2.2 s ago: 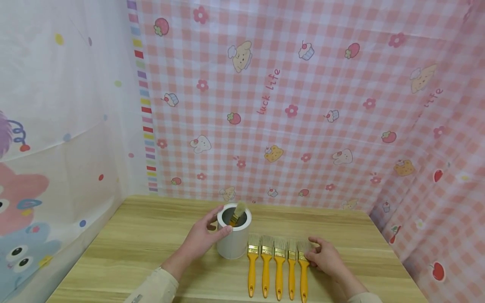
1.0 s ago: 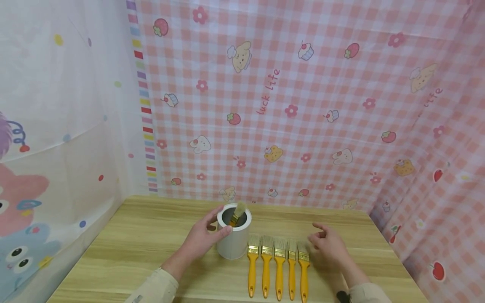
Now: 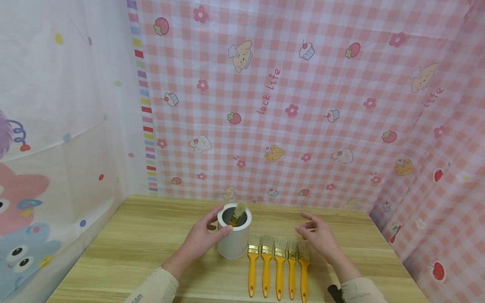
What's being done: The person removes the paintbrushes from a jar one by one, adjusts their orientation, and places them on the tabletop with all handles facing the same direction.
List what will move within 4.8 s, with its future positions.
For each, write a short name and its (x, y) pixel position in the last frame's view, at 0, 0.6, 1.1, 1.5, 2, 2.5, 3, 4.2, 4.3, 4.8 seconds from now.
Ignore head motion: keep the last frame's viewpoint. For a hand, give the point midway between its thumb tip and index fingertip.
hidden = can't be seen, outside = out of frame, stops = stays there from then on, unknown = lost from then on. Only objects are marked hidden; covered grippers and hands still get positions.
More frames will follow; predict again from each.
yellow-handled paintbrush: (236, 218) (236, 218) (236, 218) (236, 218) (236, 218) (235, 218) (234, 218) (235, 218) (235, 213) (248, 199)
right hand: (294, 217) (284, 216) (274, 212) (264, 210) (254, 205) (243, 205) (236, 204) (232, 206) (234, 202) (252, 185)

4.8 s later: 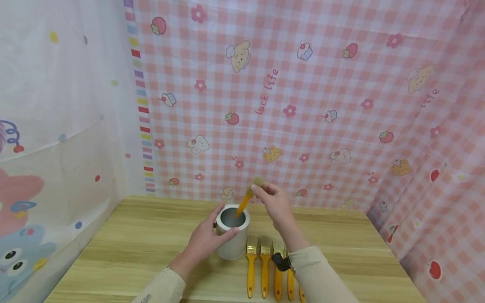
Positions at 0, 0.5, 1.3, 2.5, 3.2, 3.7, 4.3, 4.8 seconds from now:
yellow-handled paintbrush: (246, 199) (262, 200) (286, 217) (314, 239) (324, 250) (328, 264) (321, 272) (318, 273)
right hand: (250, 186) (273, 178) (289, 192) (313, 211) (321, 222) (321, 231) (312, 242) (308, 244)

